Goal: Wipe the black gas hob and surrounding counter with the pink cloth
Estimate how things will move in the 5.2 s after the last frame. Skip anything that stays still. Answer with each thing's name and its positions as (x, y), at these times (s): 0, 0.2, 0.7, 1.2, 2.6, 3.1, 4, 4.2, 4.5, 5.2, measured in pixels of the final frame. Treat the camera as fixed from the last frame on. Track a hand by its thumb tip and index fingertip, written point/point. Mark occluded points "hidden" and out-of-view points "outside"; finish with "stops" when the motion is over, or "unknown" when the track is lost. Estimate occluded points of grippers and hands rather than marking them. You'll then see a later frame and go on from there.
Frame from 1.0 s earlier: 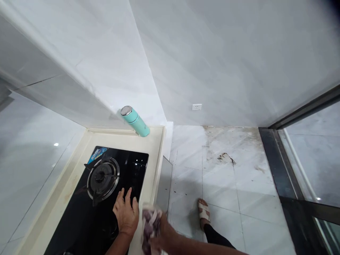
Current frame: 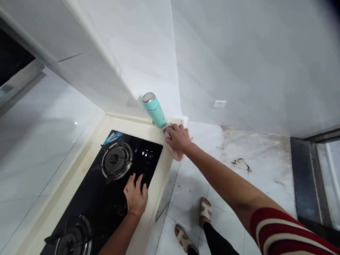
pink cloth: (174, 142) (175, 144) (153, 199) outside (156, 202) (159, 181) outside outside outside (127, 240)
left hand: (143, 185)/(141, 175) (142, 185)/(142, 176) (136, 208)/(137, 195) outside outside outside outside outside outside outside
right hand: (167, 138)/(167, 131) (164, 144)/(165, 138) (146, 207)/(146, 196) outside (155, 202)/(171, 187) (151, 194)/(154, 180) outside outside outside/(103, 254) outside/(116, 240)

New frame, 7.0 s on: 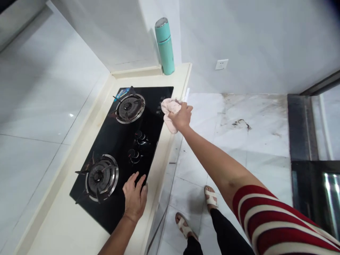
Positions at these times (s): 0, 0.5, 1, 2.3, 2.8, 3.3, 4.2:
pink cloth: (171, 113) (146, 240) (144, 227) (152, 220) (152, 209) (153, 197) outside
left hand: (143, 186)/(144, 176) (140, 210)/(141, 192) (124, 223)/(121, 207) (126, 224)/(122, 208) (124, 224)/(121, 208) (124, 223)/(121, 207) (120, 220)/(120, 207)
right hand: (170, 115)/(179, 106) (138, 243)/(149, 229) (144, 222)/(152, 207) (149, 226)/(157, 215) unknown

